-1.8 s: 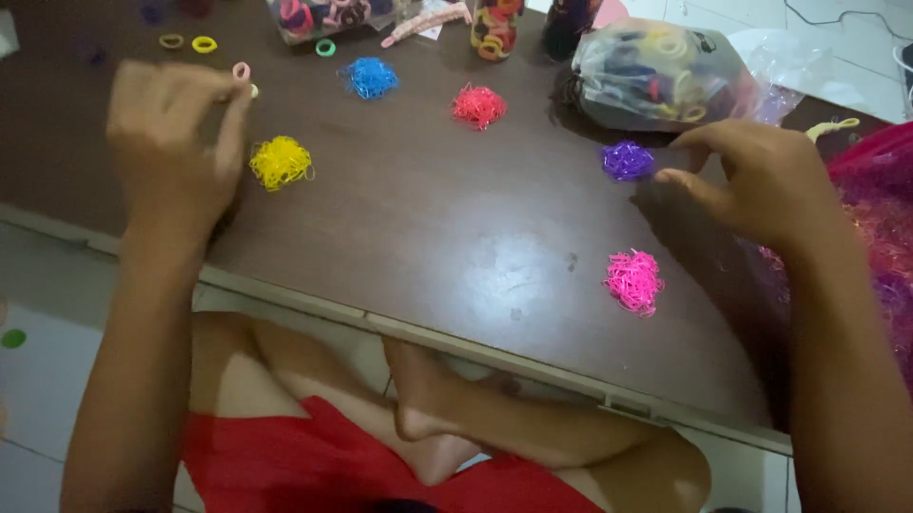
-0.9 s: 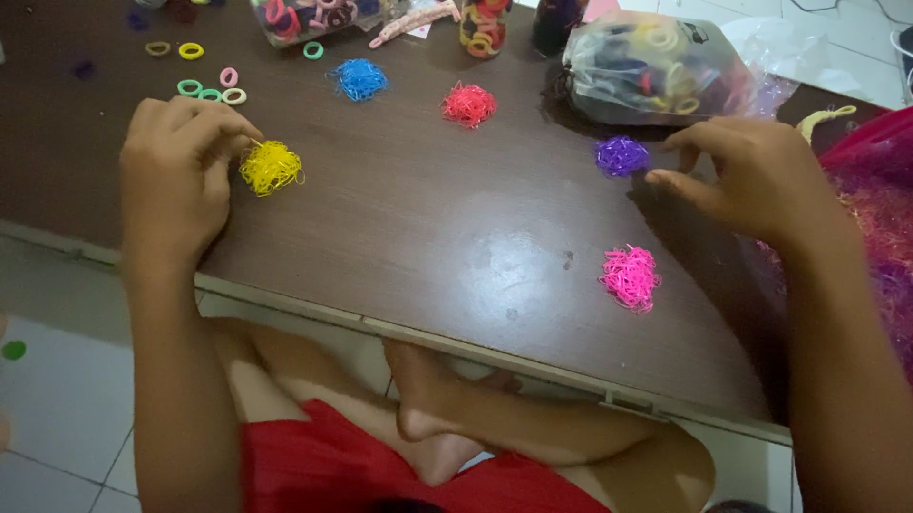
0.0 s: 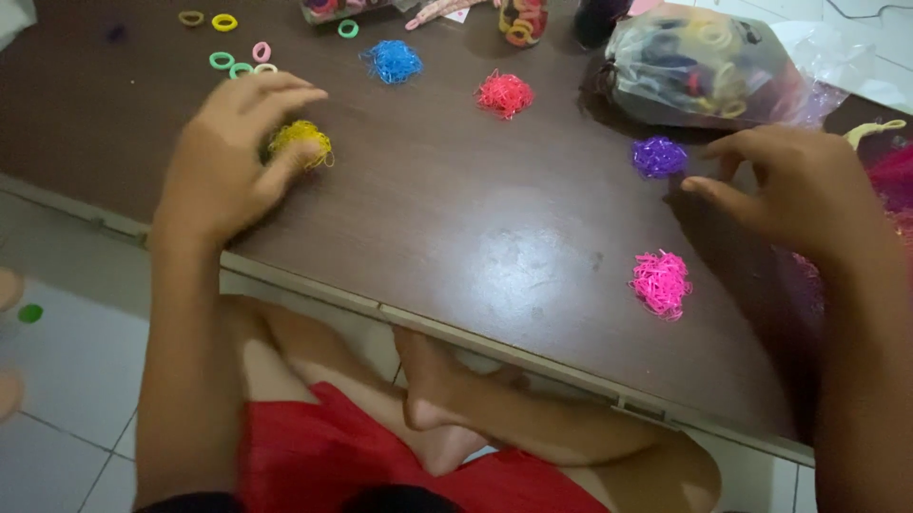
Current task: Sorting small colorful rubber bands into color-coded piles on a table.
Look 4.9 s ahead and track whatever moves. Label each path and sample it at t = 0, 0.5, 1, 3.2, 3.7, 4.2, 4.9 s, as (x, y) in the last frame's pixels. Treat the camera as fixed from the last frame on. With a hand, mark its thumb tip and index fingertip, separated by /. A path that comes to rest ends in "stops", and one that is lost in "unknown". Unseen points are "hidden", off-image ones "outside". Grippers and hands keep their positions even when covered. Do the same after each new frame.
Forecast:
left hand: (314, 146)/(314, 100) (336, 158)/(336, 140) (336, 159)/(335, 135) unknown
right hand: (698, 189)/(713, 154) (691, 194)/(703, 157) (723, 180)/(742, 145) (728, 171)/(737, 133) (721, 174)/(730, 132) (828, 159)/(821, 150) (809, 173)/(831, 167)

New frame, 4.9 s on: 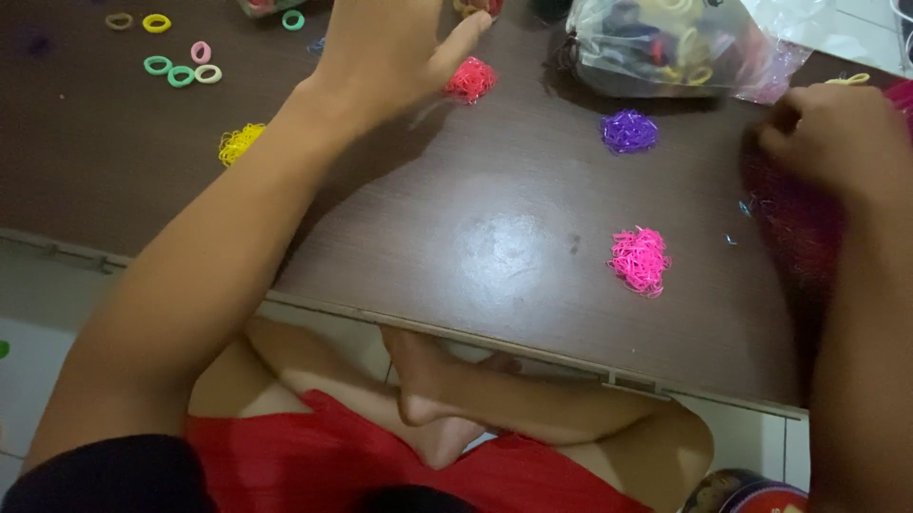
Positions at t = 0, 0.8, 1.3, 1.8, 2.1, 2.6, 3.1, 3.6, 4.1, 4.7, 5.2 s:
left hand: (484, 16)/(464, 13) (594, 162)/(611, 135) (494, 49)/(508, 29) (464, 41)/(462, 33) (462, 27)/(462, 22) (511, 98)/(507, 26) (515, 91)/(510, 45) (555, 184)/(557, 156) stops
right hand: (775, 133)/(796, 125) (618, 159)/(627, 147) (653, 116)/(669, 90) (676, 115)/(684, 75) (720, 88)/(724, 66) (818, 73)/(807, 74) (790, 132)/(786, 107) (800, 148)/(777, 129) (814, 176)/(799, 167) (833, 148)/(806, 141) (804, 151)/(770, 132)

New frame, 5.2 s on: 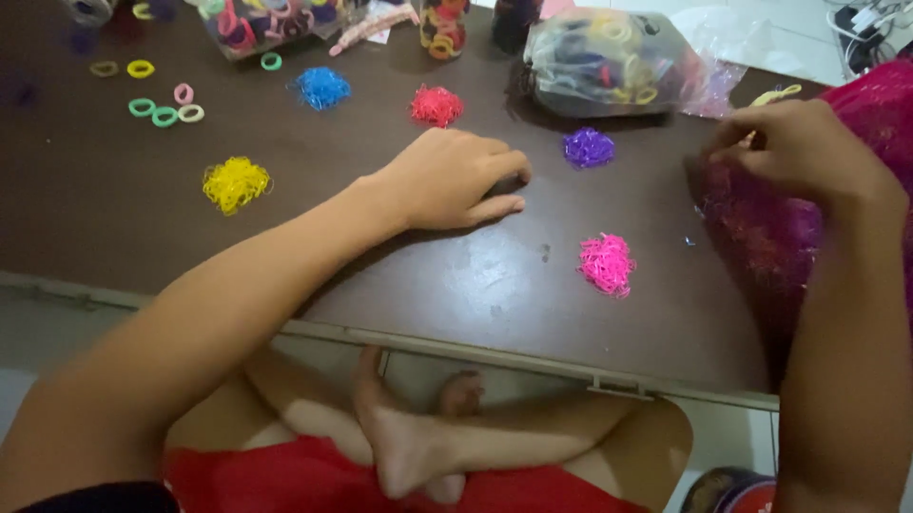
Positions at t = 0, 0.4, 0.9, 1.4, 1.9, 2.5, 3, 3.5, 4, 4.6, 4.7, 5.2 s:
right hand: (745, 161)/(714, 146) (736, 142)/(723, 126) (681, 152)/(684, 150) (668, 145)/(677, 144) (654, 150)/(656, 147) (640, 129)/(638, 118) (626, 134)/(620, 119) (577, 165)/(576, 128) (572, 159)/(562, 136) (572, 158)/(567, 142) (573, 159)/(569, 142) (673, 79)/outside

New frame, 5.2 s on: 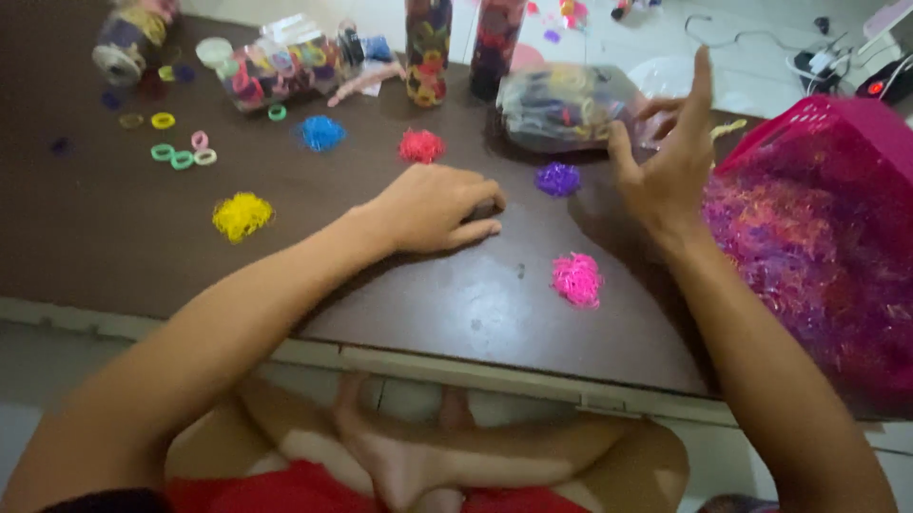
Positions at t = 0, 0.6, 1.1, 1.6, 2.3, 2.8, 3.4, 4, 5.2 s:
right hand: (622, 119)/(706, 53) (654, 104)/(665, 81) (667, 123)/(670, 106) (630, 61)/(646, 46) (707, 192)/(695, 184) (694, 230)/(688, 214) (698, 224)/(686, 216) (668, 245)/(657, 231) (557, 303)/(550, 274)

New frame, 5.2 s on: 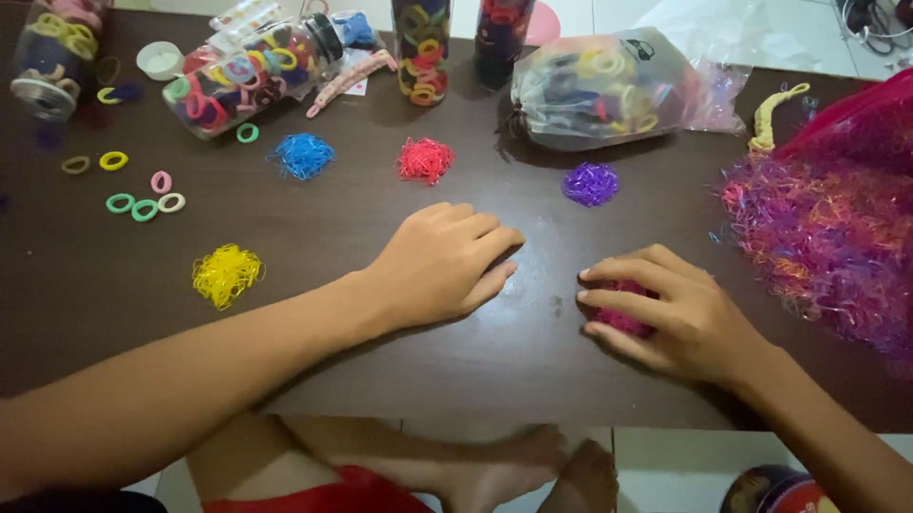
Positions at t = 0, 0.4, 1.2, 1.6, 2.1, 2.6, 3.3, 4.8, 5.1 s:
right hand: (594, 328)/(586, 299) (599, 311)/(593, 299) (599, 307)/(594, 299) (600, 310)/(591, 297) (603, 309)/(593, 284) (601, 307)/(593, 288) (588, 319)/(588, 293) (749, 195)/(762, 163) (736, 202)/(768, 169)

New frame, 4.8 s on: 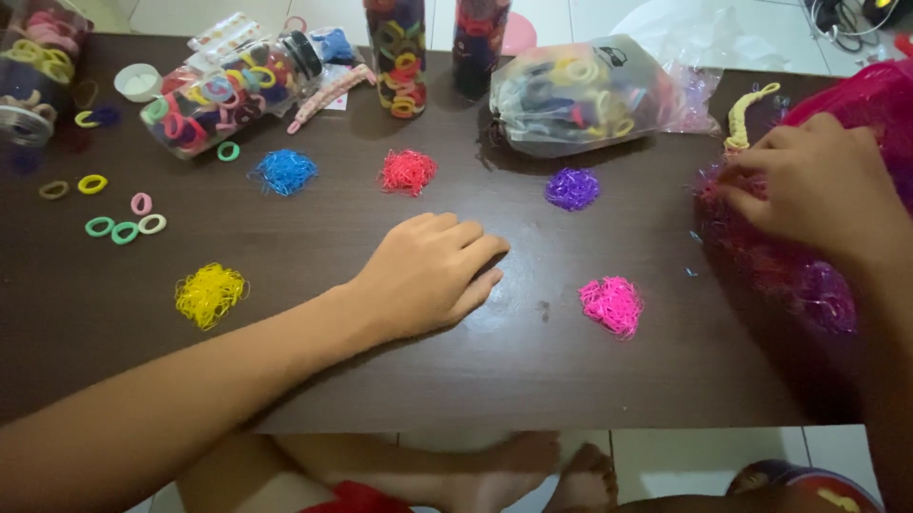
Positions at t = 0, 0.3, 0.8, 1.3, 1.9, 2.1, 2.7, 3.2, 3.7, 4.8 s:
small red rubber band: hidden hidden hidden (664, 199) (642, 210) (641, 211) hidden hidden hidden hidden
right hand: (729, 191)/(739, 159) (716, 198)/(745, 165) (742, 181)/(751, 175) (684, 203)/(690, 196) (669, 206)/(667, 199) (712, 188)/(707, 167) (712, 221)/(706, 208) (726, 185)/(740, 161) (724, 185)/(739, 169) (656, 200)/(659, 185)

